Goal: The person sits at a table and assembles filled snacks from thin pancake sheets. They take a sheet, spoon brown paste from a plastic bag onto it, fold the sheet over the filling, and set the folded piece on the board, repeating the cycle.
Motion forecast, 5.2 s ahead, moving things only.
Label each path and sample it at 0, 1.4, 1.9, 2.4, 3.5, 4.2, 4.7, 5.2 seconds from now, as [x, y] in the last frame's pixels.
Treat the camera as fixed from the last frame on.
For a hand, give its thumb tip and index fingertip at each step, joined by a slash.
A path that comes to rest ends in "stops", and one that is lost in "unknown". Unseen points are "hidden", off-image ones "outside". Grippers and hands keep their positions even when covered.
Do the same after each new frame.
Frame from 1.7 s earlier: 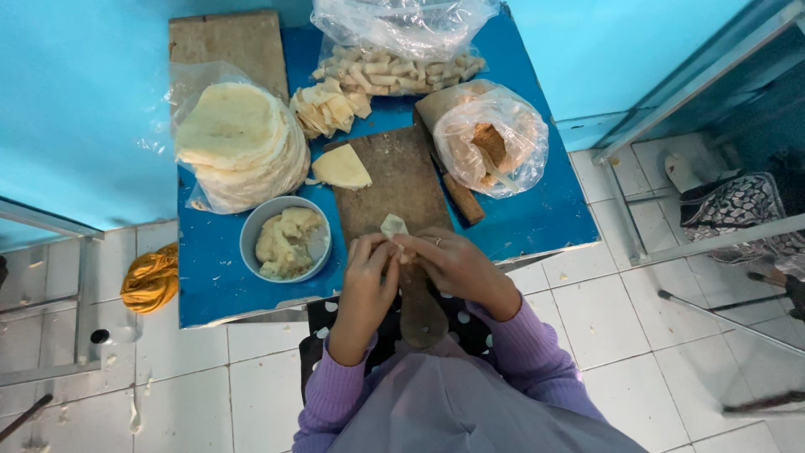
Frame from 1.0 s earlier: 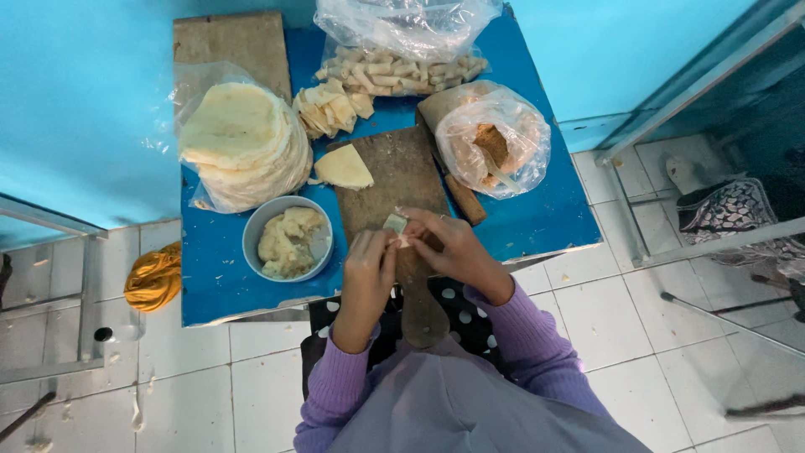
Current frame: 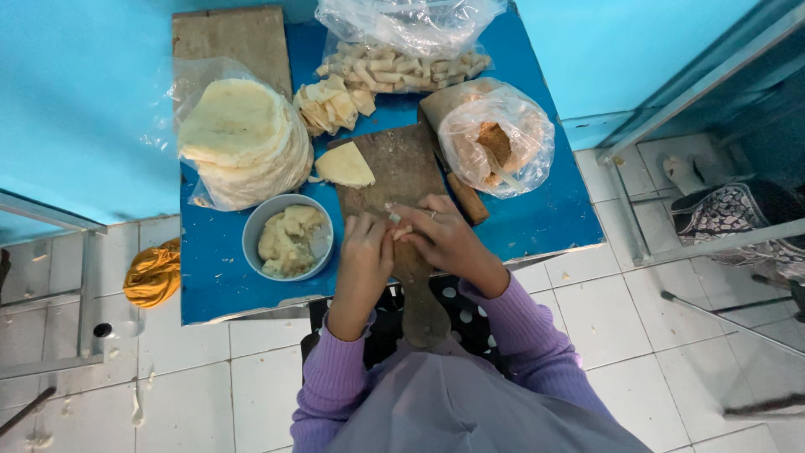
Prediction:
small rolled pancake snack: [396, 224] [404, 240] [402, 250] [411, 233] hidden hidden hidden hidden
stack of wedge-shaped pancake sheets: [345, 165] [345, 165] [345, 165] [345, 165] [360, 142] [380, 162] [359, 164] [351, 167]
left hand: [389, 234]/[390, 227] [410, 246]/[393, 213] [407, 255]/[399, 243] [402, 258]/[391, 238] [359, 164]/[361, 156] [362, 147]/[363, 151] [334, 157]/[338, 157] [326, 165]/[328, 163]
right hand: [404, 238]/[393, 205] [417, 242]/[408, 192] [417, 260]/[433, 218] [424, 230]/[430, 203] [371, 134]/[367, 93] [393, 150]/[393, 107] [417, 131]/[414, 113] [394, 163]/[383, 136]

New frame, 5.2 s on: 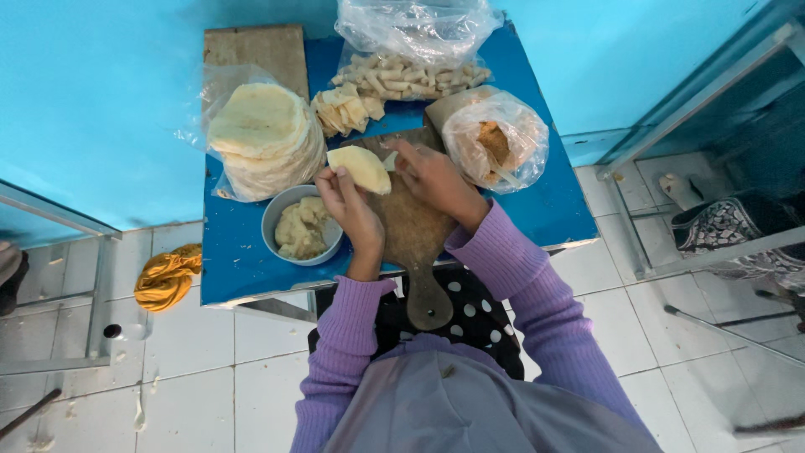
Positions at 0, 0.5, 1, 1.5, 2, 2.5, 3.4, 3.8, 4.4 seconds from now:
stack of wedge-shaped pancake sheets: [361, 167] [378, 167] [393, 161] [396, 165] [392, 167] [368, 174] [366, 175] [368, 174] [398, 174]
left hand: [337, 167]/[339, 165] [365, 160]/[367, 163] [390, 170]/[385, 161] [397, 171]/[390, 165] [376, 165]/[376, 167] [350, 172]/[347, 170] [350, 175]/[348, 172] [352, 174]/[351, 174] [395, 170]/[394, 168]
right hand: [401, 168]/[391, 141] [396, 178]/[396, 131] [399, 174]/[402, 133] [402, 168]/[405, 124] [428, 143]/[428, 113] [409, 159]/[405, 134] [412, 187]/[396, 157] [416, 184]/[397, 156] [408, 174]/[407, 136]

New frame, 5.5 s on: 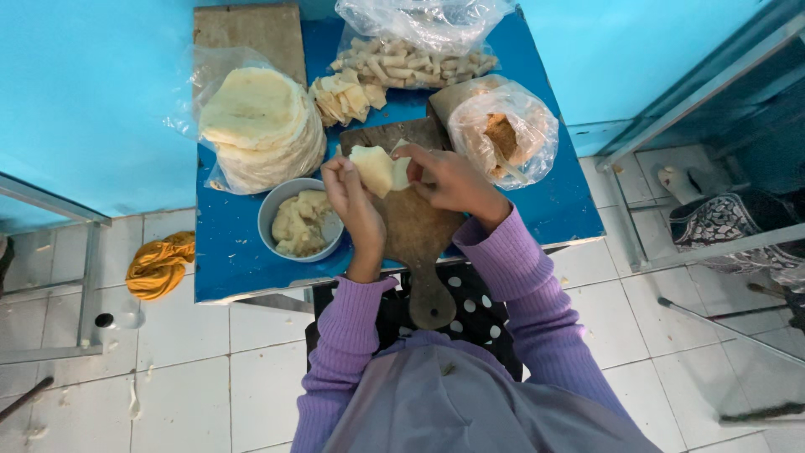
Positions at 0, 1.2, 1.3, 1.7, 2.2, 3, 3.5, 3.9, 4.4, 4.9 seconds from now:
stack of wedge-shaped pancake sheets: [372, 169] [402, 161] [402, 162] [398, 164] [370, 173] [404, 168] [408, 177] stops
single thin pancake wedge: hidden hidden hidden hidden hidden hidden hidden [380, 221] [384, 209] [403, 190]
left hand: [347, 165]/[351, 165] [408, 172]/[401, 161] [413, 172]/[402, 162] [402, 168]/[398, 167] [353, 160]/[351, 160] [392, 180]/[392, 177] [400, 207]/[393, 181] [387, 218]/[379, 194] [386, 209]/[374, 186] [394, 201]/[382, 188]
right hand: [417, 185]/[398, 152] [417, 160]/[420, 123] [416, 160]/[420, 123] [408, 174]/[411, 126] [436, 150]/[437, 115] [431, 175]/[409, 152] [432, 175]/[408, 153] [414, 176]/[395, 147] [410, 177]/[404, 141] [419, 188]/[409, 148]

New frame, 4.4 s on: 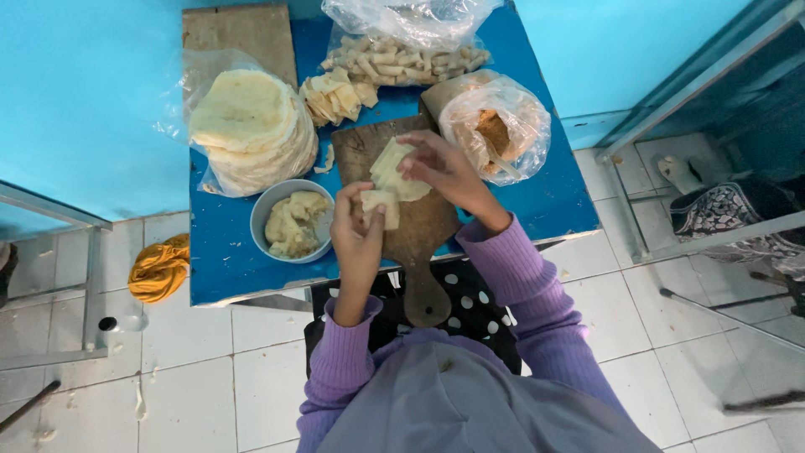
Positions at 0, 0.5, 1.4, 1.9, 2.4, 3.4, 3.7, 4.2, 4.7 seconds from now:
single thin pancake wedge: [380, 208] [399, 188] hidden hidden hidden hidden hidden hidden hidden
light blue bowl of pale paste: [293, 220] [293, 220] [297, 222] [320, 229] [322, 231] [318, 230] [313, 226] [285, 221] [285, 221]
left hand: [382, 207]/[369, 185] [390, 199]/[378, 186] [336, 248]/[238, 211] [351, 249]/[304, 230] [356, 249]/[317, 235] [354, 250]/[304, 237] [348, 248]/[286, 229] [391, 242]/[369, 207] [406, 218]/[399, 188]
right hand: [405, 174]/[398, 139] [415, 185]/[403, 145] [402, 221]/[370, 202] [381, 233]/[354, 219] [379, 253]/[355, 247] [391, 244]/[356, 230] [382, 252]/[359, 251] [428, 192]/[406, 166] [421, 191]/[417, 156]

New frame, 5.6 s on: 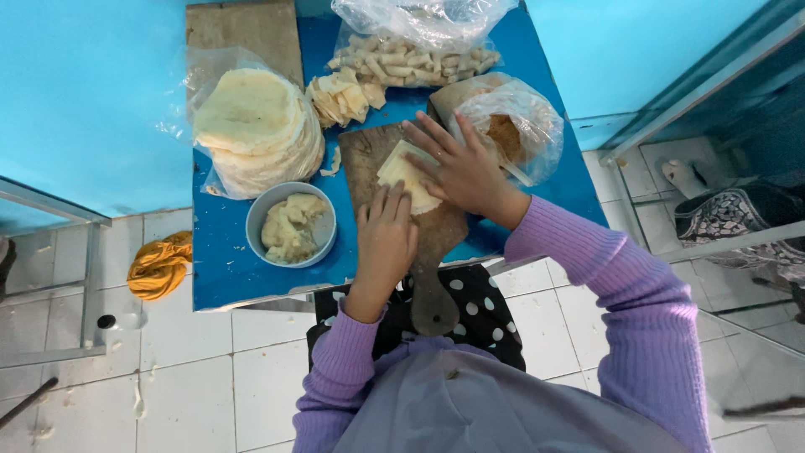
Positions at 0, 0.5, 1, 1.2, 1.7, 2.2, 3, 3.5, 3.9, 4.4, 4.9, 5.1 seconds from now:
single thin pancake wedge: hidden hidden hidden hidden [412, 187] [413, 213] [407, 235] [406, 235] [408, 236] stops
small translucent plastic spoon: [513, 170] hidden hidden hidden [509, 169] [508, 162] [511, 163] [529, 176] [433, 232] [443, 223] [511, 159] [511, 159]
left hand: [411, 226]/[407, 194] [411, 224]/[407, 194] [408, 223]/[405, 191] [406, 214]/[396, 194] [404, 206]/[393, 203] [397, 213]/[382, 203] [390, 243]/[378, 227] [387, 246]/[380, 230] [388, 245]/[386, 233] [392, 243]/[389, 235] [396, 246]/[397, 240] [398, 248]/[398, 241]
right hand: [423, 184]/[407, 152] [422, 163]/[415, 134] [422, 151]/[421, 125] [475, 156]/[468, 130] [508, 176]/[518, 145] [516, 163]/[526, 143] [522, 159]/[538, 142] [552, 176]/[572, 167] [459, 230]/[474, 211] [473, 224]/[490, 206] [502, 180]/[527, 156] [434, 243]/[450, 205]

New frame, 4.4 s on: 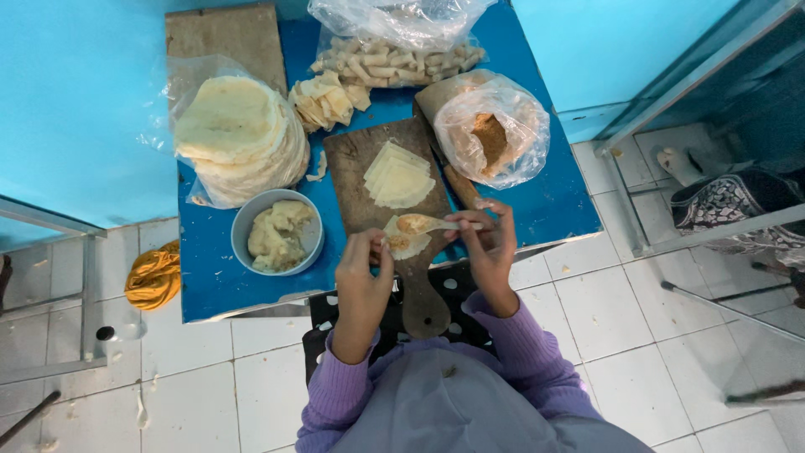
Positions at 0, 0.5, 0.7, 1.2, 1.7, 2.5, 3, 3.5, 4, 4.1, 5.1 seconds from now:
single thin pancake wedge: [405, 237] [405, 238] [406, 238] [403, 236] [402, 236] [398, 231] [397, 227] [397, 223] [393, 220] [392, 220] [411, 235]
small translucent plastic spoon: [433, 224] [497, 160] stops
left hand: [385, 245]/[382, 237] [389, 248]/[390, 242] [392, 250]/[391, 243] [395, 253]/[398, 240] [396, 254]/[397, 243] [391, 245]/[392, 238] [396, 245]/[395, 239] [391, 234]/[392, 230] [385, 230]/[387, 221] [384, 228]/[385, 218] [415, 242]/[410, 215]
right hand: [467, 222]/[483, 204] [494, 177]/[518, 152] [428, 243]/[442, 205] [415, 245]/[428, 206] [415, 261]/[409, 221] [409, 242]/[402, 207] [406, 242]/[397, 206] [404, 241]/[399, 205] [402, 231]/[395, 200] [404, 233]/[393, 202] [420, 242]/[411, 184]

